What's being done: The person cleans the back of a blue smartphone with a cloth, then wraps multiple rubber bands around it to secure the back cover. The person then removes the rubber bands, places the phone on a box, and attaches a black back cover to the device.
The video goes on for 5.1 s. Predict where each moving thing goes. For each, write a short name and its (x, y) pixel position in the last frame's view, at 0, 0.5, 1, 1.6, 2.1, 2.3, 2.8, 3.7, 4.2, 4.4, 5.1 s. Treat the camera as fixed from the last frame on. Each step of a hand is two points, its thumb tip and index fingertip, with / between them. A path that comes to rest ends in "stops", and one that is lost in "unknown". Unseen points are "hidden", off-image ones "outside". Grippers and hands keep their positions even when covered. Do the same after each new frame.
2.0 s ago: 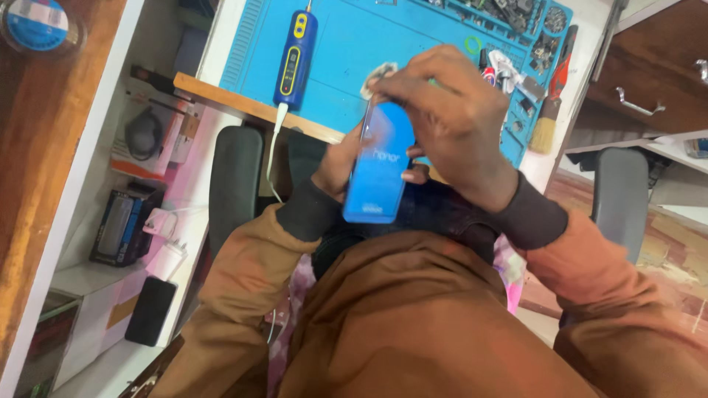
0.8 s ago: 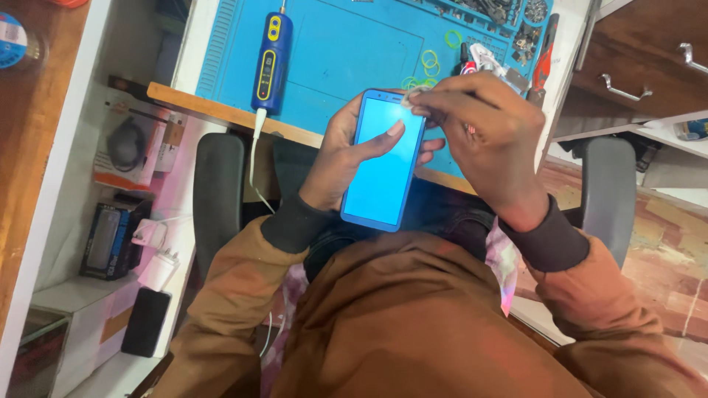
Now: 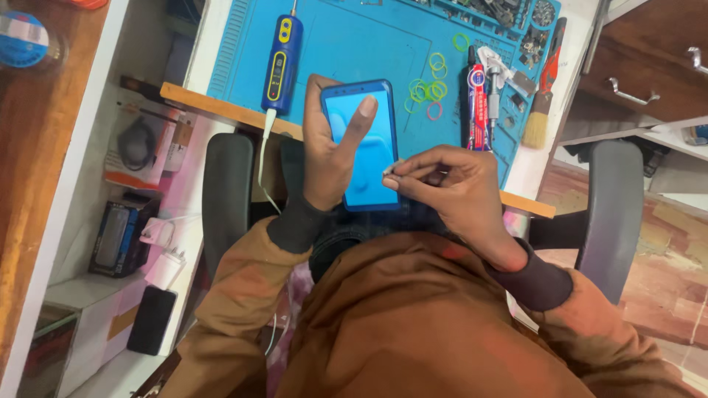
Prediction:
blue smartphone: (363, 145) (383, 165) (390, 174) (397, 175) (389, 168) (399, 177) (410, 180) (354, 130) (352, 140) (351, 140) (345, 143)
small white cloth: (392, 171) (411, 112) (381, 121) (432, 119) (428, 174) (440, 166) (454, 143) (424, 159) (402, 180) (400, 188) (390, 195)
left hand: (373, 102)/(356, 93) (394, 116)/(373, 106) (419, 156)/(395, 127) (424, 139)/(394, 128) (411, 137)/(375, 133) (426, 146)/(382, 140) (434, 142)/(398, 135) (300, 72)/(315, 52) (318, 85)/(321, 84) (321, 83)/(315, 83) (333, 104)/(302, 95)
right hand: (395, 173)/(399, 162) (419, 135)/(429, 123) (391, 126)/(391, 104) (442, 136)/(448, 125) (428, 186)/(444, 171) (440, 178)/(454, 156) (454, 160)/(471, 158) (432, 170)/(433, 164) (409, 180)/(408, 179) (405, 189)/(408, 186) (392, 197)/(398, 182)

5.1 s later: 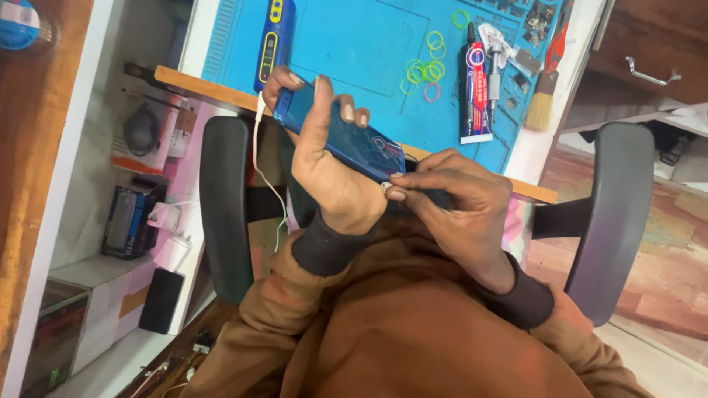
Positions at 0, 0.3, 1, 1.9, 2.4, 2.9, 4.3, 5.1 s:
blue smartphone: (341, 135) (345, 138) (346, 134) (389, 123) (411, 127) (398, 129) (414, 160) (372, 146)
small white cloth: (388, 188) (404, 200) (412, 191) (443, 178) (435, 129) (417, 171) (391, 132) (407, 176)
left hand: (327, 95)/(297, 86) (322, 88)/(309, 83) (337, 97)/(300, 91) (357, 66)/(364, 62) (428, 131)/(357, 74) (433, 166)/(347, 76) (362, 145)/(399, 86) (345, 87)/(389, 107)
right hand: (391, 189)/(396, 175) (410, 205)/(414, 189) (417, 195)/(419, 181) (443, 174)/(466, 169) (455, 128)/(464, 121) (439, 164)/(426, 152) (387, 110)/(382, 103) (421, 163)/(417, 151)

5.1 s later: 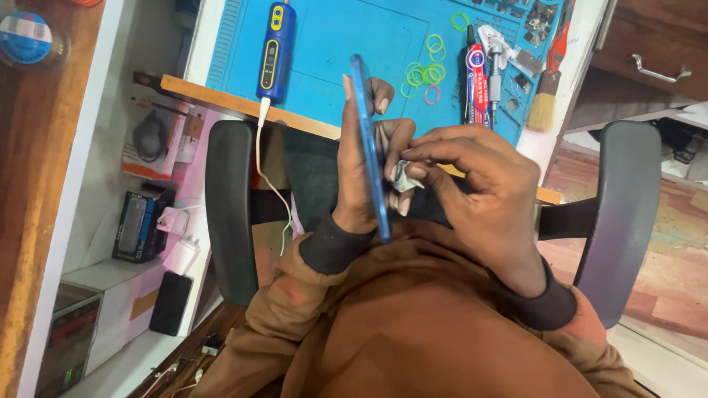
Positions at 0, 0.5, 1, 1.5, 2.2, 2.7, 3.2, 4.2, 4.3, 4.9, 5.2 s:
blue smartphone: (371, 148) (368, 123) (383, 151) (342, 122) (387, 136) (397, 126) (297, 128) (368, 163) (372, 158) (349, 177) (393, 182)
small white cloth: (405, 177) (370, 198) (356, 169) (353, 197) (424, 175) (447, 148) (475, 18) (369, 5) stops
pink rubber band: (431, 95) (431, 95) (431, 95) (431, 95) (431, 95) (431, 95) (431, 95) (422, 122) (425, 120) (457, 166) (465, 177)
left hand: (342, 90)/(386, 109) (343, 84)/(355, 49) (352, 96)/(390, 68) (302, 103)/(314, 28) (357, 89)/outside (441, 124)/(426, 30) (329, 117)/(295, 37) (396, 148)/(406, 132) (401, 145)/(411, 128) (378, 173)/(399, 147) (419, 202)/(440, 136)
right hand: (419, 164)/(414, 152) (384, 215)/(392, 187) (388, 166)/(378, 150) (369, 190)/(375, 170) (430, 169)/(428, 152) (447, 140)/(460, 117) (466, 2)/outside (438, 121)/(435, 116) (443, 124)/(442, 119) (533, 172)/(536, 94) (446, 229)/(467, 104)

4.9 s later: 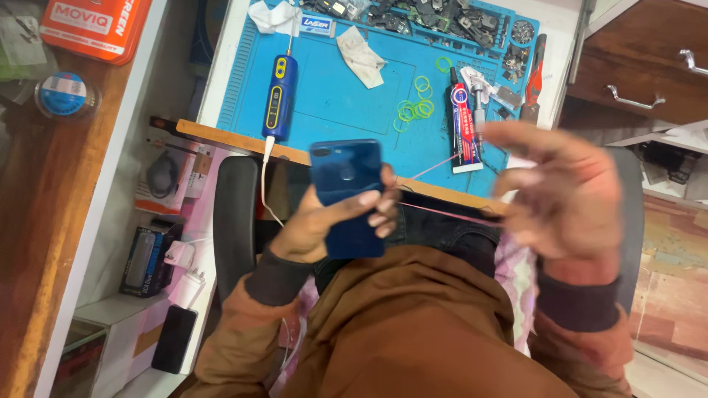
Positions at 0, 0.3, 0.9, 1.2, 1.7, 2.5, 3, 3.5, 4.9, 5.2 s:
blue smartphone: (348, 199) (388, 202) (412, 224) (385, 192) (373, 183) (348, 188) (359, 187) (355, 148) (367, 166) (368, 164)
pink rubber band: (442, 186) (447, 193) (427, 213) (394, 191) (376, 182) (350, 190) (360, 194) (346, 126) (370, 172) (368, 171)
green rubber band: hidden hidden hidden hidden hidden hidden (426, 106) (407, 149) (394, 162) (390, 161)
left hand: (374, 194)/(391, 172) (411, 218)/(426, 161) (414, 236)/(436, 199) (384, 196)/(412, 131) (360, 152)/(377, 91) (355, 150)/(361, 155) (351, 144)/(350, 141) (390, 145)/(383, 139) (373, 127)/(389, 92) (375, 126)/(386, 94)
right hand: (506, 187)/(503, 123) (435, 241)/(444, 133) (411, 260)/(393, 201) (397, 263)/(410, 222) (396, 254)/(386, 184) (445, 119)/(452, 100) (434, 103)/(433, 104) (425, 162)/(413, 152) (409, 247)/(386, 226) (423, 228)/(392, 210)

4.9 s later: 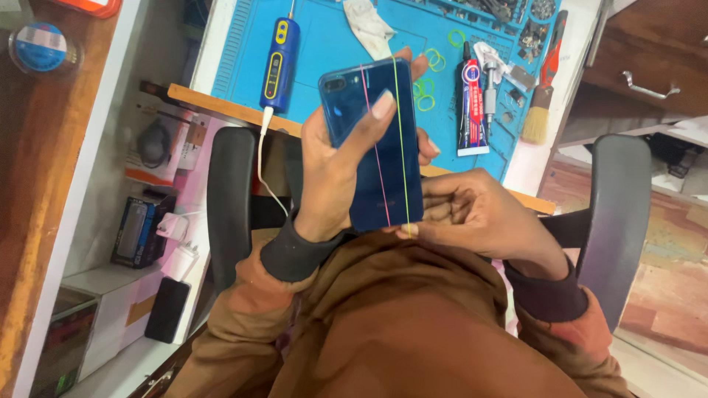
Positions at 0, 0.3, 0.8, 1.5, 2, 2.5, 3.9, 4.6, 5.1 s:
blue smartphone: (373, 145) (373, 142) (356, 133) (340, 134) (402, 176) (363, 191) (404, 160) (414, 204) (407, 193)
pink rubber band: (376, 153) (373, 151) (352, 143) (338, 138) (402, 178) (364, 196) (409, 140) (410, 205) (407, 193)
green rubber band: (402, 142) (397, 140) (376, 135) (359, 122) (394, 155) (344, 188) (383, 142) (385, 197) (382, 196)
yellow-green rubber band: (436, 62) (436, 62) (436, 62) (436, 62) (436, 62) (436, 62) (511, 137) (448, 199) (440, 173)
left hand: (382, 102)/(401, 60) (384, 100)/(396, 63) (364, 100)/(370, 74) (381, 119)/(351, 69) (310, 109)/(346, 140) (380, 166)/(371, 112) (408, 156)/(417, 118) (405, 184)/(433, 177) (397, 148)/(441, 135)
right hand: (412, 233)/(388, 209) (428, 213)/(395, 193) (404, 229)/(408, 172) (401, 204)/(394, 164) (470, 138)/(449, 147) (454, 71)/(454, 57) (467, 165)/(509, 72) (427, 229)/(419, 176) (428, 203)/(417, 155)

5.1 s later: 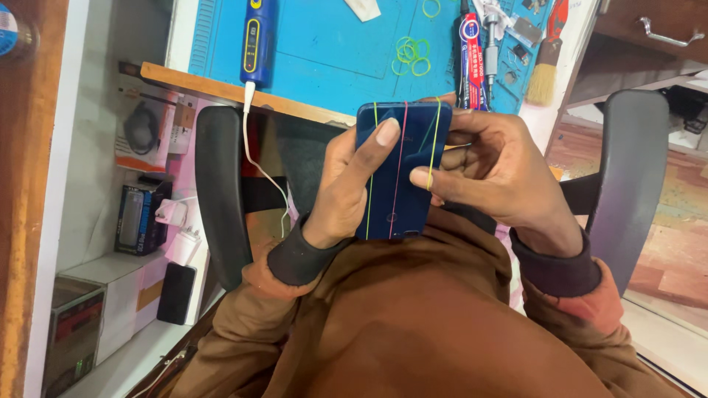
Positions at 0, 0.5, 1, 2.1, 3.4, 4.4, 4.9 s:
blue smartphone: (398, 168) (400, 167) (404, 169) (372, 129) (331, 115) (380, 61) (374, 74)
pink rubber band: (398, 168) (399, 173) (403, 169) (375, 129) (332, 103) (377, 33) (361, 78)
green rubber band: (372, 171) (375, 165) (376, 169) (350, 136) (310, 98) (353, 36) (335, 98)
yellow-green rubber band: (434, 144) (432, 143) (436, 141) (396, 123) (343, 107) (396, 26) (390, 61)
green rubber band: hidden hidden hidden hidden (409, 43) (473, 114) (444, 124)
left hand: (384, 118)/(435, 102) (400, 128)/(423, 119) (361, 107)/(420, 118) (312, 68)/(393, 50) (335, 103)/(294, 49) (420, 91)/(414, 86) (394, 112)/(317, 82)
right hand: (421, 178)/(410, 126) (421, 173)/(409, 122) (422, 168)/(411, 123) (433, 168)/(414, 142) (421, 40)/(419, 32) (525, 136)/(518, 65) (423, 140)/(424, 90)

